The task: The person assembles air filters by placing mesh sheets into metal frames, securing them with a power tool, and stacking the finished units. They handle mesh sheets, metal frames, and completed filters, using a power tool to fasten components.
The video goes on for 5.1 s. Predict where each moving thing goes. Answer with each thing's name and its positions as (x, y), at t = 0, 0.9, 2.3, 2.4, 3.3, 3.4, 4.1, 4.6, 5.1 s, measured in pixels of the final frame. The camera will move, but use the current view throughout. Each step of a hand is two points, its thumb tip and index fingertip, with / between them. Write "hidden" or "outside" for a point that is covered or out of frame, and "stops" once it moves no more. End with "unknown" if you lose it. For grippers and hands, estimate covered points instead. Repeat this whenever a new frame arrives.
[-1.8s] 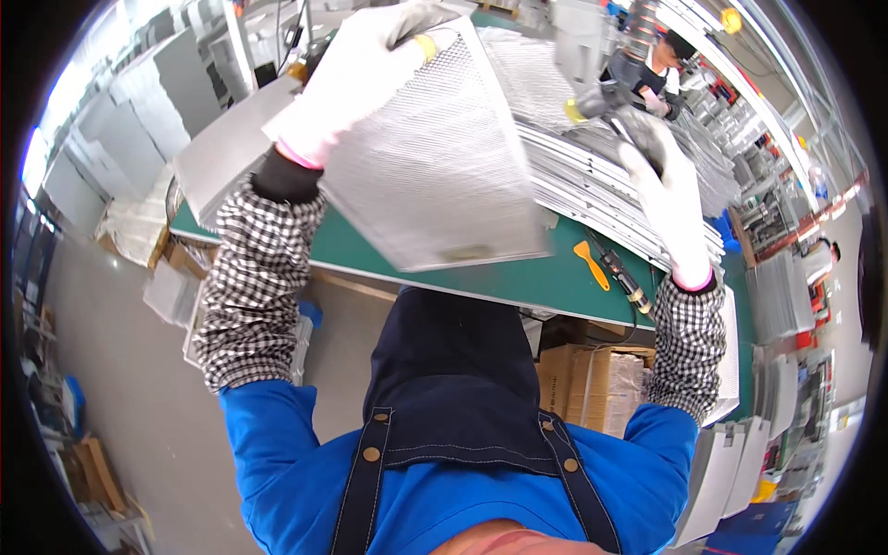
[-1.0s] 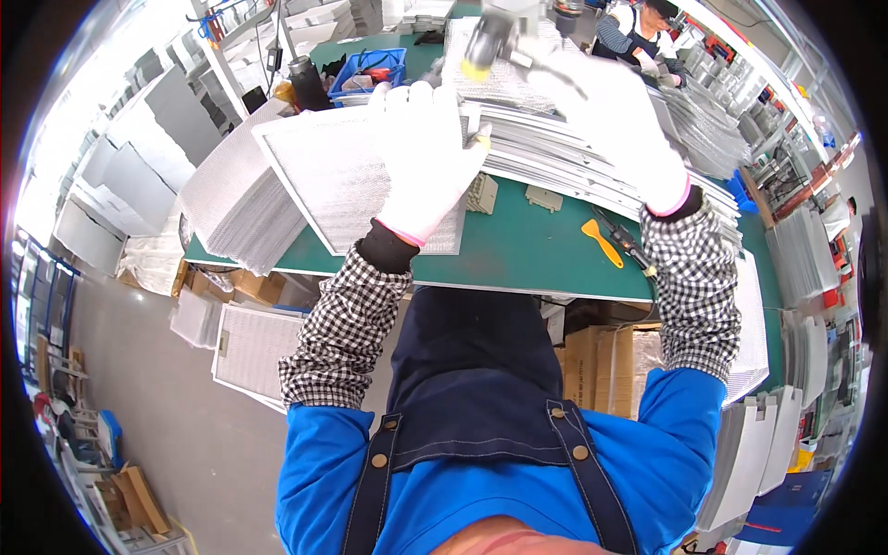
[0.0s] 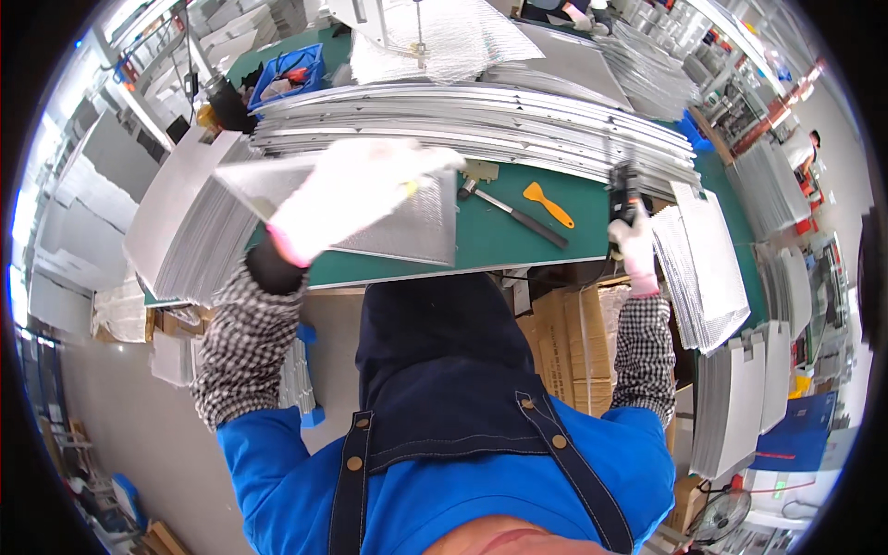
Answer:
metal-framed mesh filter: (364, 211) (343, 210) (327, 294) (328, 262) (228, 398) (226, 387) (232, 374) stops
corded electric screwdriver: (622, 197) (374, 93) (556, 202) (566, 210) (574, 188) (585, 198) stops
notched silver mesh sheet: hidden hidden hidden hidden (184, 186) (184, 186) (171, 203) (171, 200) (134, 177)
left hand: (411, 182)/(450, 156) (474, 202)/(442, 196) (294, 326)/(291, 304) (269, 315)/(269, 291) (231, 445)/(236, 443) (229, 436)/(234, 435) (225, 142)/(209, 124) (233, 134)/(223, 105) unknown
right hand: (612, 224)/(613, 199) (469, 7)/(426, 28) (578, 217)/(583, 182) (587, 222)/(587, 188) (590, 190)/(596, 170) (590, 186)/(596, 167) (560, 127)/(554, 112) (547, 27)/(555, 21) (576, 1)/outside

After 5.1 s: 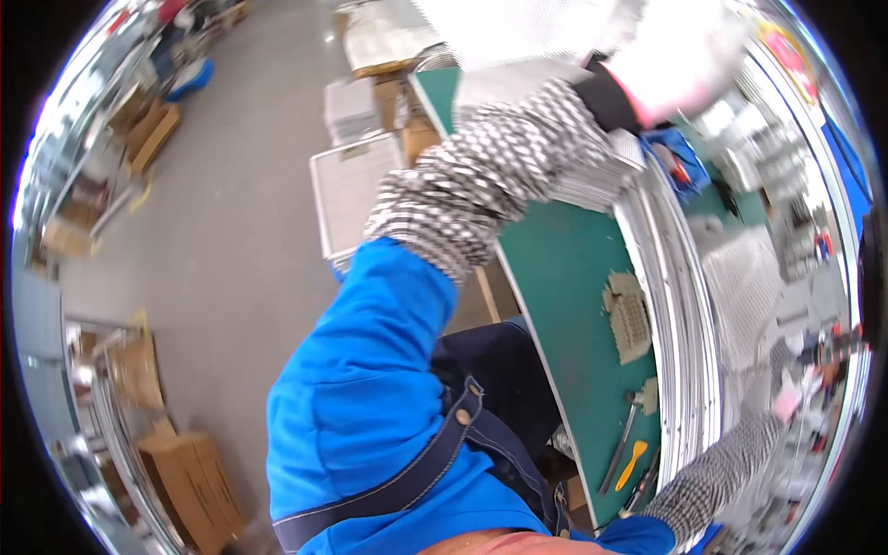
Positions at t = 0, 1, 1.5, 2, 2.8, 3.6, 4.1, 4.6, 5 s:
notched silver mesh sheet: (534, 28) (573, 361) (546, 363) (547, 363) (542, 362) (547, 368) (536, 362) (536, 366) (542, 367)
notched fine grey mesh sheet: hidden hidden (739, 382) (739, 380) (756, 445) (563, 390) (559, 377) stops
notched coarse silver mesh sheet: (742, 291) (742, 291) (742, 291) (742, 291) (742, 291) (742, 291) (742, 291) (750, 291) (663, 350)
left hand: (743, 67)/(749, 6) (622, 260)/(648, 282) (630, 274)/(639, 300) (633, 284)/(637, 311) (626, 271)/(637, 302) (616, 259)/(632, 295) (603, 266)/(616, 290) (609, 271)/(617, 299) (602, 271)/(608, 294)
right hand: (793, 369)/(812, 366) (723, 408)/(729, 420) (721, 423)/(735, 433) (725, 419)/(735, 437) (741, 486)/(753, 486) (570, 444)/(583, 425) (758, 343)/(770, 344) (755, 346)/(764, 339) (658, 400)/(679, 392)

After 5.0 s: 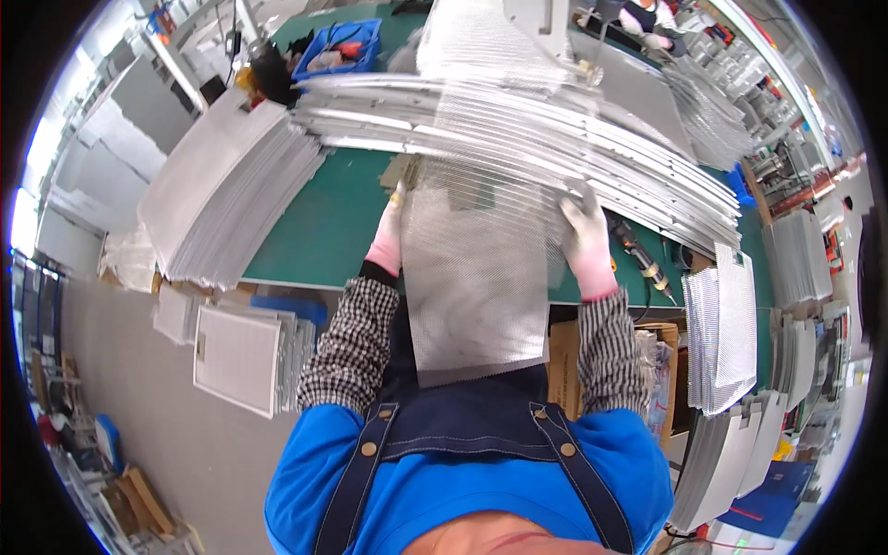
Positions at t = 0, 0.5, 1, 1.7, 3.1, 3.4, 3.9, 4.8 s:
notched coarse silver mesh sheet: (502, 173) (484, 286) (481, 292) (466, 279) stops
notched fine grey mesh sheet: (641, 90) (641, 90) (641, 90) (650, 95) (634, 81) (633, 79) (642, 87) (666, 71)
left hand: (400, 183)/(432, 186) (398, 179)/(440, 176) (380, 178)/(446, 177) (398, 177)/(437, 178) stops
right hand: (567, 203)/(578, 174) (542, 286)/(540, 264) (544, 295)/(542, 274) (695, 136)/(710, 138) (639, 123)/(641, 115) (662, 103)/(667, 101) (673, 141)/(675, 146) (702, 102)/(716, 104)

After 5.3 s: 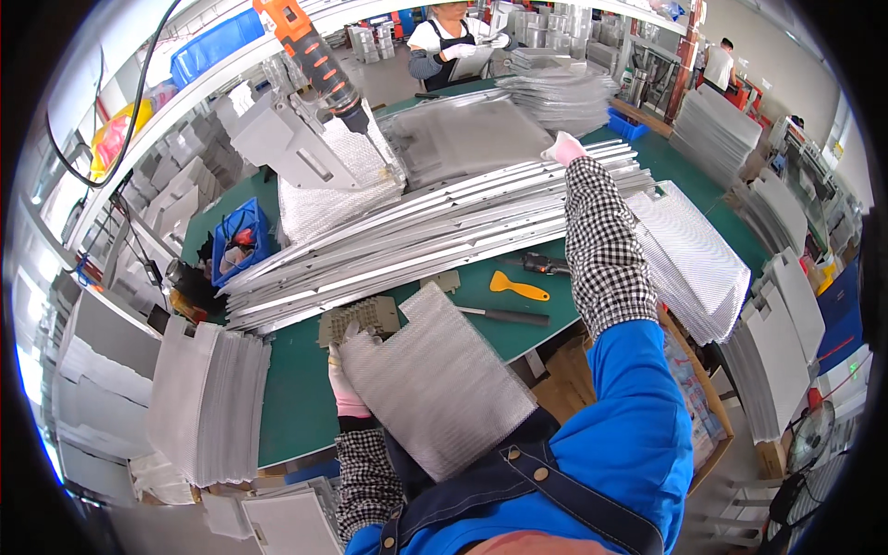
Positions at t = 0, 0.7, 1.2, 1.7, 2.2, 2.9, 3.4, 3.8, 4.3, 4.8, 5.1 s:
notched fine grey mesh sheet: (475, 136) (481, 129) (474, 133) (474, 133) (531, 166) (455, 399) (434, 376) stops
notched coarse silver mesh sheet: (694, 253) (694, 253) (694, 253) (694, 253) (694, 253) (694, 253) (694, 253) (694, 253) (687, 262) (684, 260) (710, 185)
left hand: (327, 346)/(357, 325) (329, 345)/(358, 326) (322, 351)/(351, 330) (328, 347)/(357, 327) (326, 343)/(357, 323) (319, 348)/(356, 323) (315, 341)/(345, 326) (309, 347)/(337, 333) (308, 347)/(335, 333) (312, 342)/(345, 321) (309, 346)/(338, 318)
right hand: (539, 158)/(558, 141) (548, 121)/(556, 117) (540, 144)/(563, 127) (550, 129)/(557, 126) (603, 191)/(598, 175) (497, 362)/(486, 351) (659, 237)/(663, 223) (671, 254)/(684, 227) (677, 301)/(676, 280) (700, 261)/(698, 238) (754, 232)/(767, 215)

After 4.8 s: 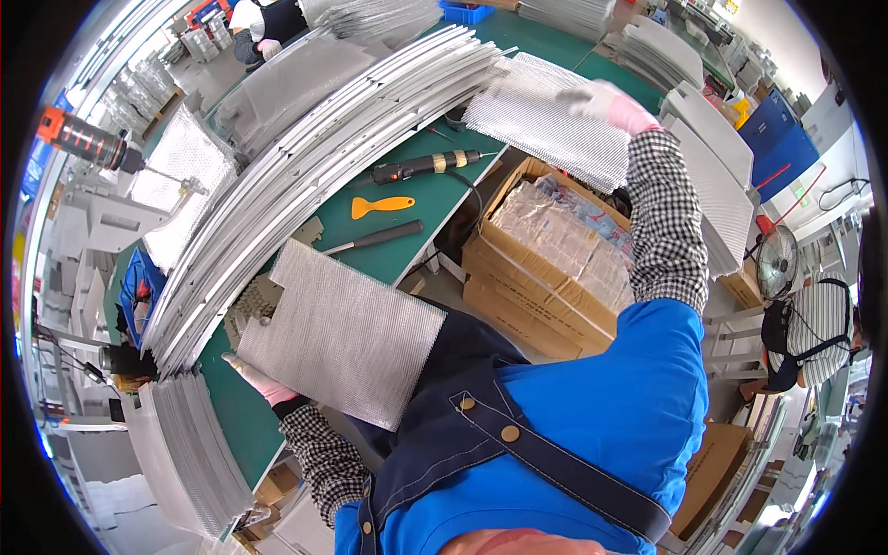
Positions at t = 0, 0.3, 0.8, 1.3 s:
notched silver mesh sheet: (344, 336) (342, 336) (339, 341) (316, 340)
notched coarse silver mesh sheet: (552, 114) (544, 22) (352, 340) (318, 339)
left hand: (227, 355)/(245, 318) (219, 360)/(233, 320) (221, 364)/(246, 309) (202, 383)/(218, 319)
right hand: (571, 109)/(562, 88) (616, 53)/(629, 35) (371, 284)/(356, 270) (374, 277)/(354, 237)

